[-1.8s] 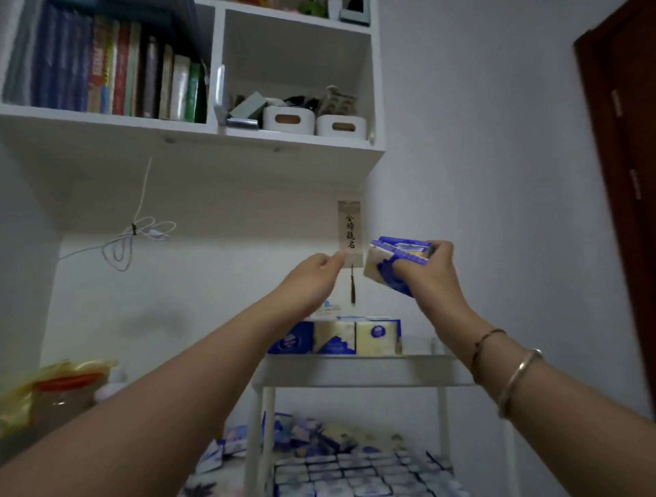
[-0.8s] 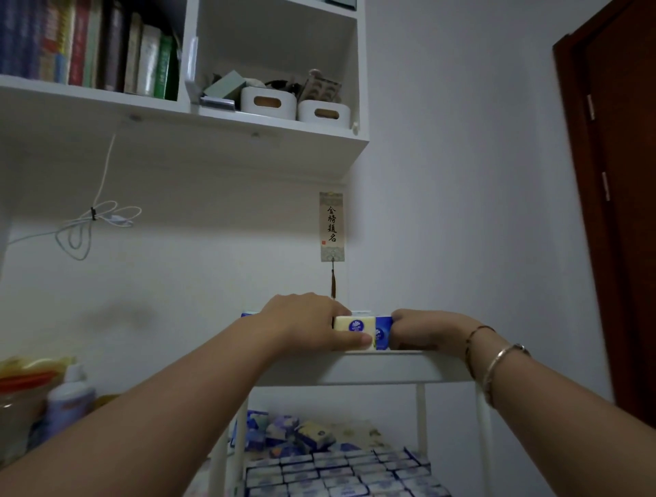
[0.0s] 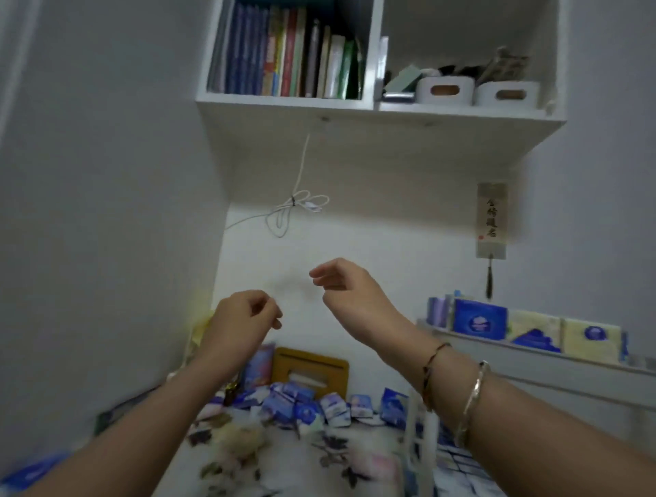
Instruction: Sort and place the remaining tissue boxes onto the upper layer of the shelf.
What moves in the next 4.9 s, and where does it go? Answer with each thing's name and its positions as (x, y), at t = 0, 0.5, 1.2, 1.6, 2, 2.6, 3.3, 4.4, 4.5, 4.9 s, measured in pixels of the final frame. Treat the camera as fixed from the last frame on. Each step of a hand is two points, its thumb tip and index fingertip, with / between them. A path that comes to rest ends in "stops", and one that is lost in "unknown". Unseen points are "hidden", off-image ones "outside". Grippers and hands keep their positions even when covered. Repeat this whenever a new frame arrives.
blue tissue pack: hidden hidden (241, 399) (221, 395) (226, 398) (230, 402) (265, 343) (641, 317) (615, 329) hidden
blue and pink tissue pack: hidden (268, 407) (261, 412) (257, 415) (260, 398) (249, 411) (278, 360) outside (637, 333) hidden
blue and pale green tissue pack: hidden hidden (303, 412) (303, 412) (301, 412) (298, 413) (299, 336) outside outside (620, 349)
left hand: (272, 303)/(282, 320) (241, 398)/(247, 411) (222, 399)/(229, 398) (231, 380)/(230, 390) (226, 394)/(226, 384) (244, 401)/(239, 393) (279, 352)/(293, 345) (584, 341)/(564, 327) (569, 340)/(564, 323) (571, 341)/(558, 325)
right hand: (330, 294)/(309, 272) (286, 403)/(284, 390) (259, 405)/(253, 389) (242, 410)/(237, 395) (265, 381)/(263, 366) (288, 415)/(309, 400) (277, 347)/(299, 326) outside/(638, 287) outside/(616, 304) (620, 357)/(579, 332)

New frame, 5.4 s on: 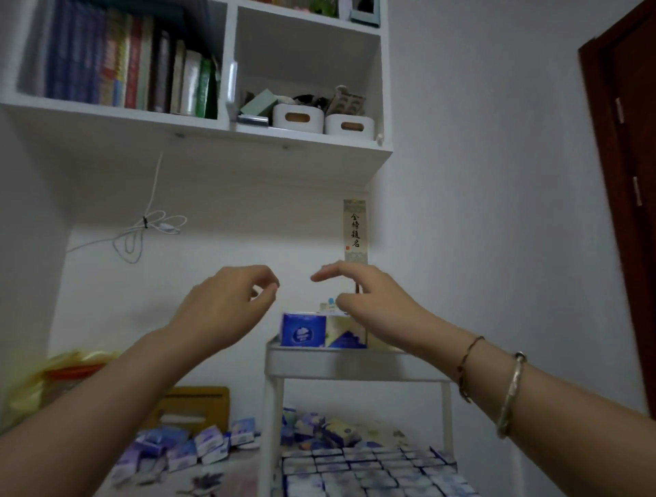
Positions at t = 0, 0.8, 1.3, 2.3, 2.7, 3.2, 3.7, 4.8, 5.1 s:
cream and blue tissue pack: (9, 471) (9, 471) (16, 467) outside (26, 481) (25, 476) (82, 440) (432, 282) (438, 321)
blue and white tissue pack: hidden (114, 461) (114, 461) (103, 464) (67, 475) (59, 460) (122, 427) (441, 260) (432, 303)
blue and lilac tissue pack: (204, 439) (204, 439) (204, 439) (204, 439) (204, 439) (196, 440) (150, 412) (450, 251) (435, 296)
left hand: (277, 282)/(281, 284) (55, 485)/(68, 476) outside (32, 478)/(27, 448) (71, 490)/(62, 442) (71, 468)/(59, 428) (135, 442)/(116, 404) (371, 269)/(371, 272) (369, 304)/(361, 321)
right hand: (341, 295)/(308, 270) (114, 466)/(106, 455) (24, 483)/(37, 448) (102, 478)/(101, 470) (64, 455)/(64, 459) (188, 462)/(192, 438) (137, 398)/(135, 423) (424, 267)/(446, 251) (422, 320)/(430, 302)

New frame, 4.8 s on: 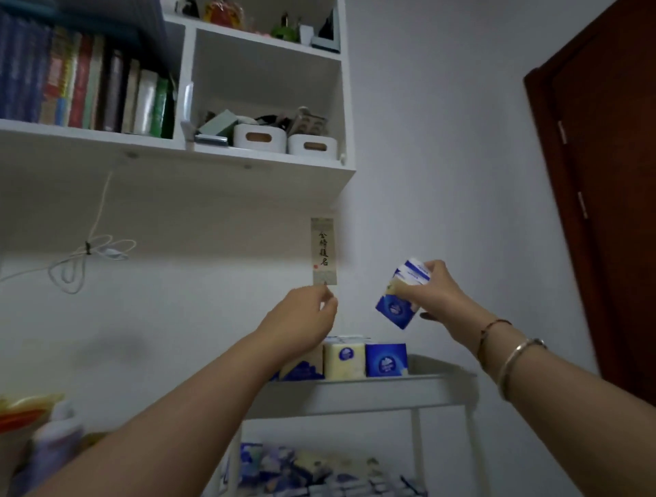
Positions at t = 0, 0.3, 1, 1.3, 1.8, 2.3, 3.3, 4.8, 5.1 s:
cream and blue tissue pack: (398, 304) (407, 344) hidden hidden hidden hidden hidden hidden hidden
blue and white tissue pack: (408, 280) (402, 324) hidden hidden hidden hidden hidden hidden hidden
blue and lilac tissue pack: (416, 271) (405, 316) hidden hidden hidden hidden hidden hidden hidden
blue tissue pack: (113, 492) (113, 492) (113, 492) (113, 492) (113, 492) (113, 492) outside outside outside
left hand: (335, 293)/(336, 295) (337, 329)/(330, 347) (333, 328)/(330, 343) (334, 328)/(330, 343) (307, 304)/(298, 325) (43, 370)/(55, 377) outside outside outside
right hand: (390, 288)/(413, 271) (393, 343)/(400, 323) (391, 358)/(400, 343) (398, 358)/(402, 350) (367, 297)/(360, 306) (103, 323)/(92, 318) outside/(95, 491) outside/(4, 478) outside

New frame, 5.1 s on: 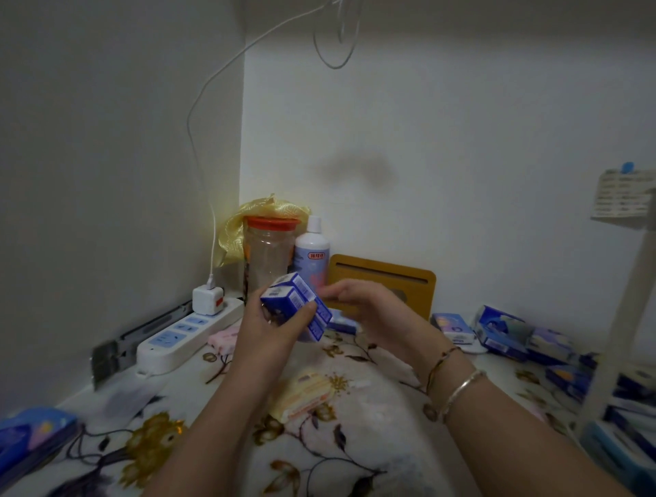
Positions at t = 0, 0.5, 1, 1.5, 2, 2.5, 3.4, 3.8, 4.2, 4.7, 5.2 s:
blue tissue pack: (284, 303) (293, 310) (304, 270) hidden hidden outside hidden hidden hidden hidden hidden
blue and lilac tissue pack: (306, 300) (311, 298) (320, 263) (439, 46) outside outside hidden hidden hidden hidden hidden
blue and white tissue pack: hidden (412, 334) (328, 235) outside hidden outside hidden hidden hidden hidden hidden
blue and pink tissue pack: (452, 328) (452, 328) (452, 328) (452, 328) (452, 328) (452, 328) (452, 328) (452, 328) (452, 328) (414, 328) (372, 329)
left hand: (312, 302)/(286, 278) (326, 322)/(297, 284) (342, 275)/(306, 237) outside unknown
right hand: (333, 299)/(317, 296) (415, 341)/(421, 329) (343, 248)/(332, 244) outside unknown

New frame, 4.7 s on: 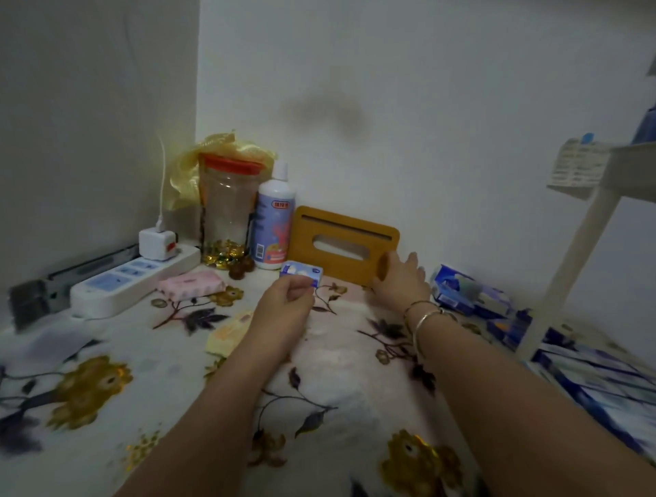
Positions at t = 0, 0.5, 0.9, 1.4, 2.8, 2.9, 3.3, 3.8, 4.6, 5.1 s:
blue and pink tissue pack: (373, 285) (333, 282) (297, 280) (278, 284) (314, 305) (316, 305) (330, 281) outside outside outside
blue and white tissue pack: (301, 273) (301, 273) (302, 274) (302, 275) (332, 297) (333, 299) (356, 268) outside hidden outside
dark blue tissue pack: (454, 300) (454, 300) (454, 300) (454, 300) hidden hidden (368, 261) hidden hidden outside
left hand: (310, 289)/(313, 278) (312, 299)/(307, 267) (318, 291)/(294, 262) (290, 298)/(272, 275) (339, 326)/(325, 289) (339, 329)/(326, 291) (371, 306)/(350, 266) unknown
right hand: (375, 280)/(386, 260) (382, 268)/(387, 259) (293, 242)/(293, 261) (305, 286)/(308, 272) (397, 316)/(412, 304) (379, 321)/(397, 306) (353, 240)/(346, 270) unknown

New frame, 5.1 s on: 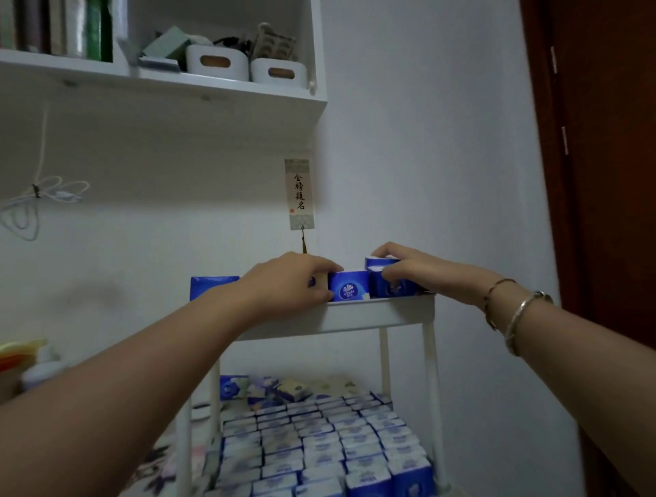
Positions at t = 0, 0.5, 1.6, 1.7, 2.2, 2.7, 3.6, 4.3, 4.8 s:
yellow and blue tissue pack: hidden hidden hidden hidden hidden (236, 410) (218, 412) (171, 378) (131, 326)
blue and purple tissue pack: hidden hidden hidden hidden hidden hidden (258, 415) (249, 357) (263, 375)
left hand: (333, 286)/(344, 262) (335, 285)/(342, 259) (155, 389)/(165, 385) (174, 396)/(185, 389) (216, 407)/(224, 400) (235, 409)/(232, 395) (227, 418)/(215, 397) (188, 383)/(171, 362) (128, 322)/(121, 289)
right hand: (380, 279)/(371, 266) (369, 269)/(367, 269) (271, 394)/(273, 397) (268, 389)/(272, 385) (252, 424)/(274, 403) (237, 413)/(259, 405) (248, 431)/(263, 400) (238, 381)/(252, 370) (252, 405)/(261, 377)

